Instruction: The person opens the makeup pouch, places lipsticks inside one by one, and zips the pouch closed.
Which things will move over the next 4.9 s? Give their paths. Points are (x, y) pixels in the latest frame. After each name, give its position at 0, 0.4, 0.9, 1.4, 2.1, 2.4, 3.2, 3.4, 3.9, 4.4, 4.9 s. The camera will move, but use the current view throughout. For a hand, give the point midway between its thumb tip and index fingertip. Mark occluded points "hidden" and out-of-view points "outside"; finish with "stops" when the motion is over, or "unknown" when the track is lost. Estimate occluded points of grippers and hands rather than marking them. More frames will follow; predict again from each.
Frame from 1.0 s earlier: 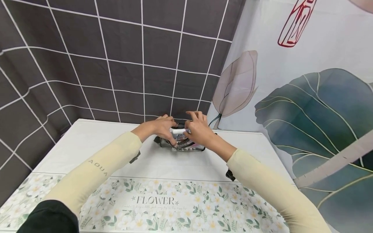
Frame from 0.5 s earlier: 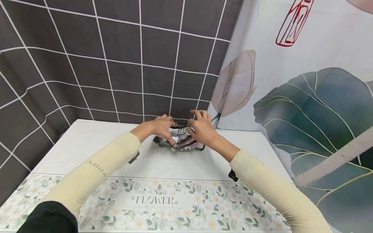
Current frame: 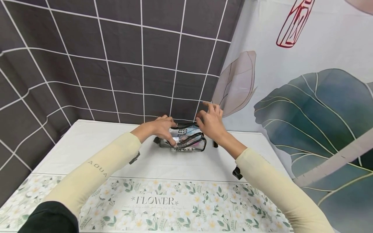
black lipstick: (216, 144) (216, 144) (216, 144) (216, 139) (216, 138) (216, 138) (215, 139) (215, 138) (215, 137) (216, 126) (210, 114)
right hand: (200, 119) (212, 117) (220, 127) (220, 143) (219, 145) (220, 146) (222, 146) (222, 146) (224, 142) (223, 128) (216, 116)

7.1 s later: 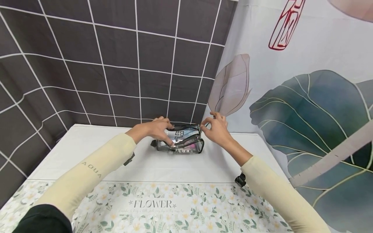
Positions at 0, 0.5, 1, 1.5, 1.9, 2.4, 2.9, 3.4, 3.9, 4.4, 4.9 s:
left hand: (176, 137) (182, 131) (184, 137) (183, 137) (183, 138) (183, 139) (185, 138) (186, 137) (181, 136) stops
right hand: (203, 127) (206, 138) (206, 140) (208, 143) (212, 141) (211, 138) (212, 131) (206, 131) (202, 133) (192, 134) (186, 135)

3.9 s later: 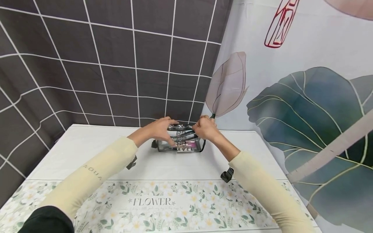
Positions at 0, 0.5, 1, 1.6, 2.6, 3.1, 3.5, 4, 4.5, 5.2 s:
left hand: (179, 134) (179, 134) (180, 134) (179, 133) (180, 128) (179, 125) (176, 129) (178, 131) (178, 128) (159, 127)
right hand: (199, 131) (190, 133) (184, 134) (192, 127) stops

